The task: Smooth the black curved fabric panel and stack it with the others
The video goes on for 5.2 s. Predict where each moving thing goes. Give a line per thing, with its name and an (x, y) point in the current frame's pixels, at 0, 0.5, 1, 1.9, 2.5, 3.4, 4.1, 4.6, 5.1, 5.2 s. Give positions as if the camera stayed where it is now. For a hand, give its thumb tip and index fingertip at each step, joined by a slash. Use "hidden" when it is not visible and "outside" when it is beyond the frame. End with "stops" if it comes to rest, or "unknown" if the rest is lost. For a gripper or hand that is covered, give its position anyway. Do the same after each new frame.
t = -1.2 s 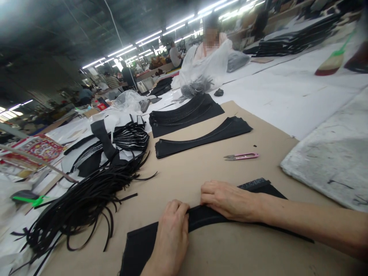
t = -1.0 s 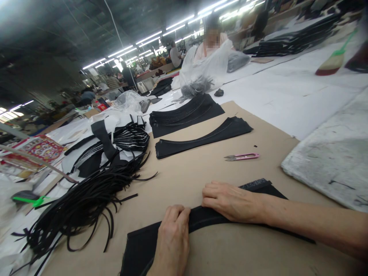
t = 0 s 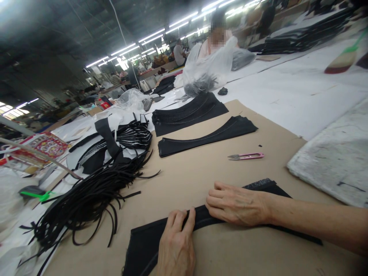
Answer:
black curved fabric panel: (205, 215) (206, 216) (207, 217) (214, 213) (217, 213) (217, 213) (227, 211) (229, 211) (229, 214) (230, 216)
left hand: (185, 225)/(195, 203) (182, 230)/(200, 203) (193, 216)/(204, 201) (197, 218)/(209, 198) (199, 212)/(212, 197) (221, 203)/(231, 196) (242, 189)/(246, 188) (242, 183)/(247, 188) stops
right hand: (214, 206)/(218, 208) (214, 208)/(217, 208) (215, 207)/(217, 207) (230, 196)/(231, 199) (238, 193)/(236, 191) (251, 187)/(247, 191) (268, 188)/(256, 175) (278, 188)/(271, 183) (270, 188)/(266, 185) (268, 187)/(266, 186)

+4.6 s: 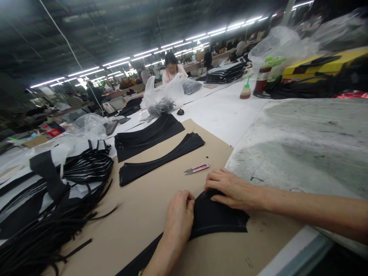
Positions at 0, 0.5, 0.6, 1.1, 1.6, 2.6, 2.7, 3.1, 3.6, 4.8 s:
black curved fabric panel: (179, 230) (180, 234) (182, 235) (181, 235) (180, 234) (174, 238) (174, 237) (172, 231) (169, 232) (165, 236)
left hand: (191, 197)/(195, 201) (190, 196)/(195, 200) (190, 195)/(195, 200) (183, 207)/(186, 207) (180, 205)/(184, 207) (177, 206)/(181, 206) (177, 206)/(181, 205) (175, 199)/(180, 200) (180, 239)/(186, 218) (185, 243)/(182, 221)
right hand: (215, 194)/(209, 190) (209, 195)/(207, 193) (208, 195)/(207, 194) (200, 201)/(199, 205) (190, 209)/(188, 214) (189, 220)/(187, 222) (190, 222)/(187, 225) (189, 214)/(183, 215) (192, 212)/(188, 215) (186, 209)/(179, 216)

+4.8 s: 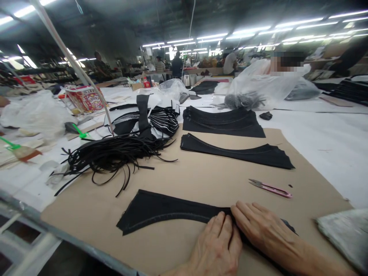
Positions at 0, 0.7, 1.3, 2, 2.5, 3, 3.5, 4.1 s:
left hand: (237, 240)/(239, 219) (242, 246)/(239, 221) (226, 236)/(238, 224) (229, 232)/(236, 221) (231, 237)/(239, 223) (236, 239)/(238, 221) (234, 237)/(238, 221) (226, 231)/(227, 215)
right hand: (248, 214)/(234, 212) (249, 214)/(244, 220) (254, 215)/(250, 219) (257, 221)/(255, 224) (255, 220)/(251, 221) (250, 218)/(247, 221) (251, 221)/(247, 224) (272, 232)/(254, 218)

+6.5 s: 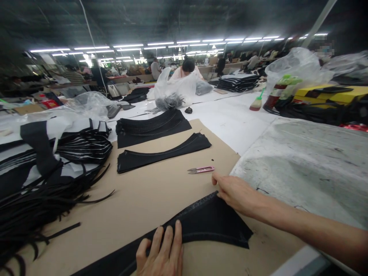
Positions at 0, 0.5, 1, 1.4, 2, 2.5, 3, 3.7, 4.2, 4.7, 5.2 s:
black curved fabric panel: (172, 229) (166, 233) (165, 231) (163, 233) (158, 238) (161, 236) (169, 231) (171, 232) stops
left hand: (173, 234)/(181, 217) (184, 235)/(183, 217) (182, 237)/(182, 216) (180, 237)/(178, 218) (168, 251)/(170, 231) (152, 234)/(160, 220) (156, 223)/(169, 218) (158, 224)/(170, 222) (160, 230)/(171, 218) (158, 239)/(170, 217) (158, 238)/(174, 216)
right hand: (224, 187)/(216, 181) (219, 193)/(212, 198) (212, 215)/(200, 206) (211, 211)/(199, 207) (192, 218)/(171, 222) (185, 215)/(174, 224) (177, 214)/(174, 212) (175, 212)/(178, 217) (179, 218)/(183, 220) (188, 214)/(189, 216) (195, 208)/(193, 205)

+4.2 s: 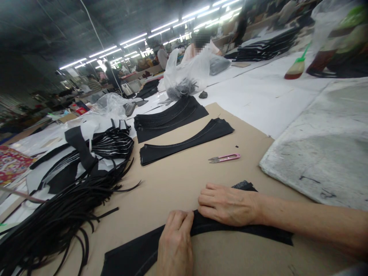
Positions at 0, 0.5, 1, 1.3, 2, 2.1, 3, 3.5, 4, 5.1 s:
black curved fabric panel: (198, 221) (199, 221) (199, 221) (200, 220) (200, 219) (200, 219) (204, 218) (207, 218) stops
left hand: (187, 219)/(197, 207) (186, 226)/(196, 206) (186, 225)/(199, 206) (187, 224)/(200, 207) (190, 222)/(211, 199) (190, 222)/(212, 200) (208, 210)/(226, 194) (216, 208)/(231, 186) (218, 204)/(234, 183) (223, 201)/(239, 182)
right hand: (205, 208)/(210, 210) (214, 205)/(216, 207) (222, 198)/(219, 196) (224, 194)/(223, 196) (234, 196)/(233, 198) (236, 195)/(235, 197) (249, 184)/(247, 186) (250, 185)/(250, 184) (255, 181)/(253, 185) (256, 183)/(261, 187)

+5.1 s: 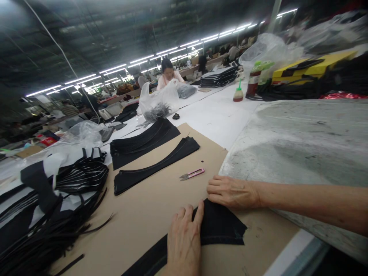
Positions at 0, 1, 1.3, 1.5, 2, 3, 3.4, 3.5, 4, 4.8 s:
black curved fabric panel: (174, 241) (171, 243) (170, 244) (167, 246) (165, 249) (140, 271) (150, 262) (154, 257) (151, 263) hidden
left hand: (188, 218)/(202, 196) (194, 216)/(206, 194) (198, 216)/(206, 195) (197, 218)/(203, 200) (199, 221)/(202, 205) outside/(130, 252) outside outside outside/(142, 249) unknown
right hand: (213, 194)/(217, 196) (219, 193)/(221, 197) (223, 198)/(209, 197) (223, 200)/(209, 200) (222, 201)/(205, 200) unknown

